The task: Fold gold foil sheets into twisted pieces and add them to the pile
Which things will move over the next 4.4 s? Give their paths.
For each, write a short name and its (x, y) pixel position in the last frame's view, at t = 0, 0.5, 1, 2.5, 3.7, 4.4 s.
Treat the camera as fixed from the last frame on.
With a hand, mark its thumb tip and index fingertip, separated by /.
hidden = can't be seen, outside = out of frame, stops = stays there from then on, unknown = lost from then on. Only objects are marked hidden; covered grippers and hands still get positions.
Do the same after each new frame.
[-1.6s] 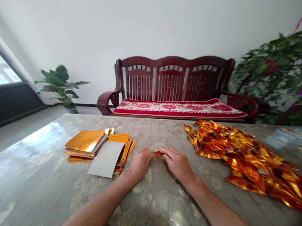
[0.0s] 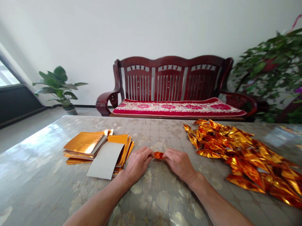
right hand: (165, 155)/(164, 159) (167, 157)/(160, 159) (162, 155)/(159, 157) (160, 156)/(157, 157) (162, 158)/(161, 159) (160, 156)/(160, 157)

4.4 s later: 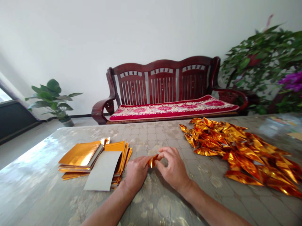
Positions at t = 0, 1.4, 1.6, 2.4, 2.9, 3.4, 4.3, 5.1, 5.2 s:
folded gold foil piece: (152, 161) (154, 159) (153, 159) (153, 154) (156, 161) (154, 165) (156, 165) (152, 155) (152, 156)
left hand: (147, 160)/(154, 159) (147, 161)/(150, 167) (148, 161)/(150, 167) (158, 158)/(156, 161) (157, 167)/(155, 172) (159, 175)/(153, 178) (158, 174)/(155, 175) (155, 160)/(155, 158) (153, 161)/(151, 152)
right hand: (157, 160)/(158, 161) (160, 160)/(160, 163) (159, 158)/(160, 162) (169, 161)/(161, 153) (162, 158)/(156, 158) (159, 164)/(154, 167) (159, 162)/(157, 166) (162, 159)/(158, 159) (162, 157)/(159, 159)

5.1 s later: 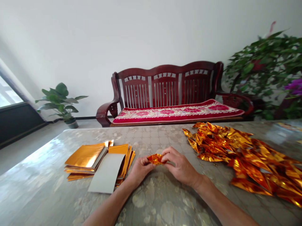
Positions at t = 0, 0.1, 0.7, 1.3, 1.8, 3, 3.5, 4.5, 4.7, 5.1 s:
folded gold foil piece: (155, 159) (156, 160) (159, 160) (159, 160) (156, 165) (157, 164) (157, 165) (155, 162) (156, 160) (158, 160)
left hand: (158, 165)/(158, 163) (156, 166)/(154, 156) (153, 163)/(157, 162) (155, 168)/(156, 156) (152, 166)/(157, 166) (150, 166)/(153, 167) (150, 165)/(153, 168) (162, 167)/(162, 172) (161, 167)/(161, 170) (155, 164)/(156, 159)

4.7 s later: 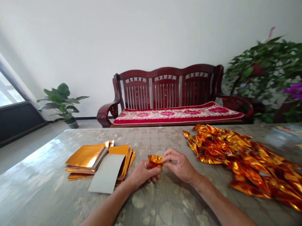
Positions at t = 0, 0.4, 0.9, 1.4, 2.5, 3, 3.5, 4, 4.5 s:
folded gold foil piece: (156, 161) (158, 161) (158, 164) (158, 163) (159, 161) (160, 161) (158, 159) (161, 153) (166, 145)
left hand: (161, 168)/(160, 171) (155, 165)/(156, 160) (155, 164)/(157, 165) (155, 164)/(158, 166) (154, 166)/(156, 164) (151, 163)/(153, 165) (151, 162)/(152, 164) (148, 161)/(147, 148) (149, 161)/(153, 155)
right hand: (164, 163)/(162, 164) (164, 162)/(162, 163) (162, 163)/(160, 163) (162, 163)/(160, 166) (167, 160)/(162, 161) (170, 161)/(163, 156) (170, 161)/(163, 158) (171, 156)/(167, 157) (175, 150)/(170, 150)

